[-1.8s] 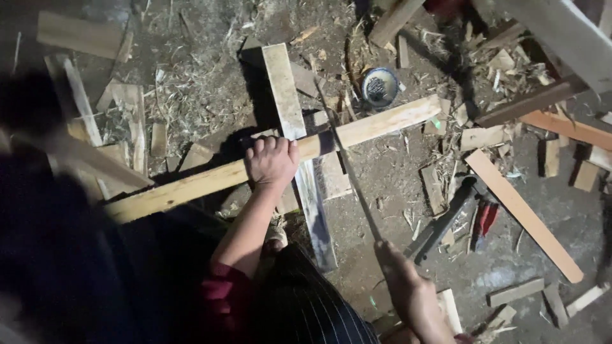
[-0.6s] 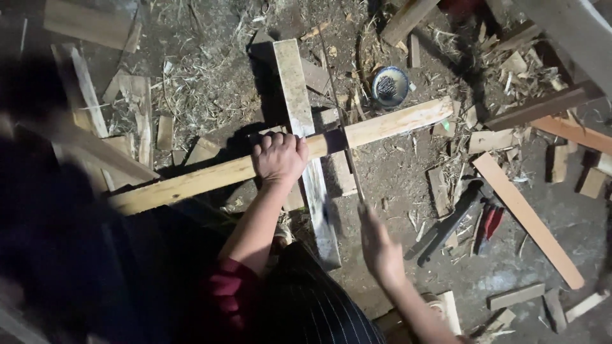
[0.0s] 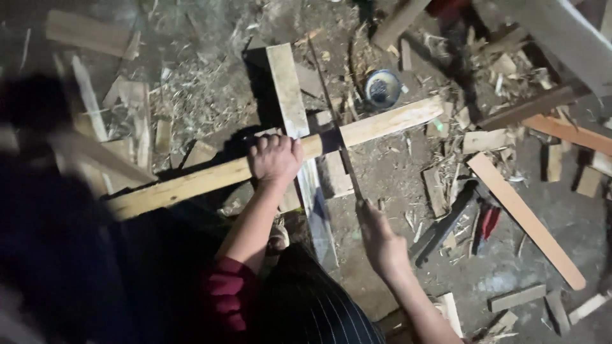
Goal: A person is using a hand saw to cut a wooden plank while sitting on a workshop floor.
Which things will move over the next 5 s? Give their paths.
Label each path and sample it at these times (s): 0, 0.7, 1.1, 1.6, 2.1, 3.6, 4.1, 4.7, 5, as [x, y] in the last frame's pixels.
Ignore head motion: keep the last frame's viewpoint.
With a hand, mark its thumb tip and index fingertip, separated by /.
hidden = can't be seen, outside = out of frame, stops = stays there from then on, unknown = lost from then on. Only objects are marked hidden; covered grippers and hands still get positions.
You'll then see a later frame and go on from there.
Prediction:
hand saw: [343, 149] [360, 185] [353, 181] [358, 184] [363, 186] [351, 176] [341, 138] [353, 124] [338, 130]
right hand: [365, 225]/[374, 206] [391, 274]/[395, 248] [383, 272]/[390, 244] [380, 277]/[392, 243] [400, 278]/[405, 242] [378, 265]/[384, 241] [364, 228]/[371, 201] [378, 230]/[393, 208] [366, 219]/[367, 200]

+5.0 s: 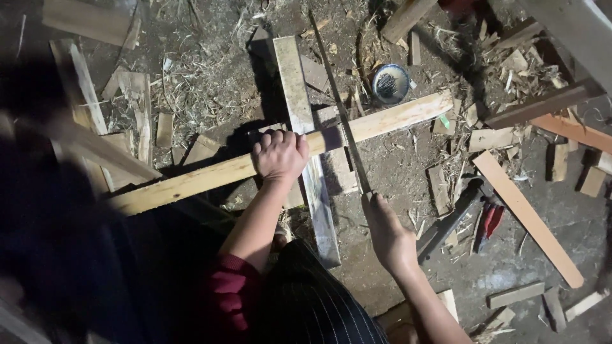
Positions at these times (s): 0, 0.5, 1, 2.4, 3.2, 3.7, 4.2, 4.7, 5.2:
hand saw: [345, 126] [339, 111] [338, 106] [360, 185] [363, 183] [364, 190] [373, 188] [360, 183] [390, 147]
right hand: [373, 217]/[374, 198] [365, 213]/[370, 188] [364, 194]/[370, 175] [379, 272]/[390, 248] [384, 275]/[392, 241] [385, 273]/[395, 247] [404, 275]/[413, 240] [377, 264]/[385, 243] [404, 268]/[419, 243]

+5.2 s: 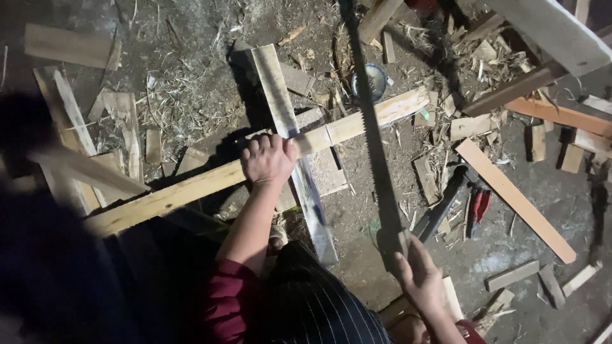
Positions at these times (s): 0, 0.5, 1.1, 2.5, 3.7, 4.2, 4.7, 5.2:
hand saw: [374, 143] [344, 160] [343, 163] [345, 173] [349, 189] [360, 189] [362, 185] [368, 195]
long pale wooden plank: [260, 162] [260, 160] [261, 157] [290, 149] [290, 150] [287, 151] [297, 187] [303, 323]
left hand: [290, 140]/[275, 145] [290, 140]/[275, 147] [289, 139]/[276, 146] [289, 139]/[274, 146] [284, 137]/[269, 143] [287, 138]/[269, 139] [240, 192]/[235, 198] [237, 277]/[238, 261]
right hand: [398, 260]/[410, 235] [376, 246]/[384, 219] [369, 245]/[377, 222] [367, 263]/[374, 235] [380, 271]/[375, 247] [399, 275]/[403, 244] [395, 273]/[405, 241] [397, 268]/[399, 239]

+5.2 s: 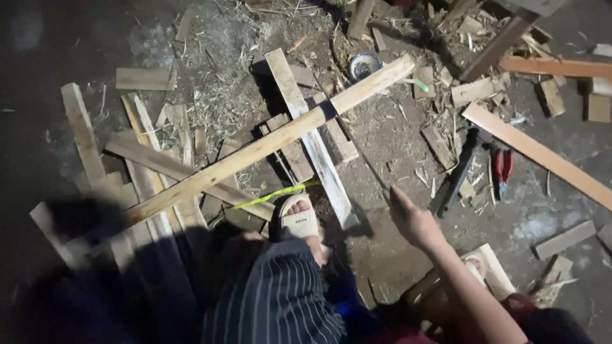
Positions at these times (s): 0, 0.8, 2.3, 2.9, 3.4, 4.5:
hand saw: [361, 153] [380, 182] [366, 160] [363, 157] [376, 155] [367, 124]
long pale wooden plank: [260, 149] [260, 149] [315, 72] [314, 68] [304, 72] [291, 80]
left hand: [257, 223]/[258, 211] [253, 215]/[251, 215] [290, 129]/[284, 132] stops
right hand: [395, 214]/[394, 188] [405, 239]/[405, 217] [395, 219]/[400, 199] [396, 217]/[404, 201] [418, 207]/[418, 197] [407, 195]/[414, 172]

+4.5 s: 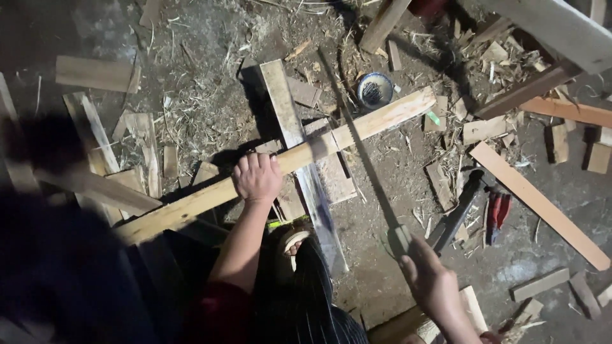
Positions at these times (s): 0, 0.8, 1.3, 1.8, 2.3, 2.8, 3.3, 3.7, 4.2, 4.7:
hand saw: [367, 162] [352, 172] [352, 172] [352, 174] [353, 176] [352, 176] [360, 179] stops
right hand: [409, 259]/[419, 232] [389, 258]/[394, 231] [390, 260]/[394, 232] [392, 265]/[397, 239] [394, 267]/[398, 238] [390, 271]/[395, 241] [397, 273]/[402, 244] [395, 272]/[400, 243] stops

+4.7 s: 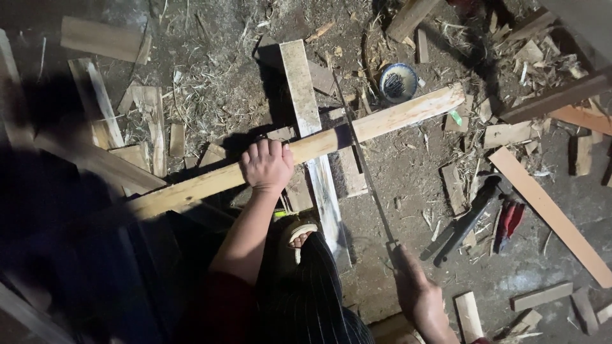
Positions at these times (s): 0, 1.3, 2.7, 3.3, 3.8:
hand saw: [369, 180] [370, 202] [373, 197] [370, 195] [368, 193]
left hand: [283, 144]/[276, 148] [286, 147]/[279, 145] [287, 143]/[280, 141] [279, 149]/[269, 134] [271, 151]/[262, 137]
right hand: [399, 276]/[405, 247] [388, 272]/[395, 246] stops

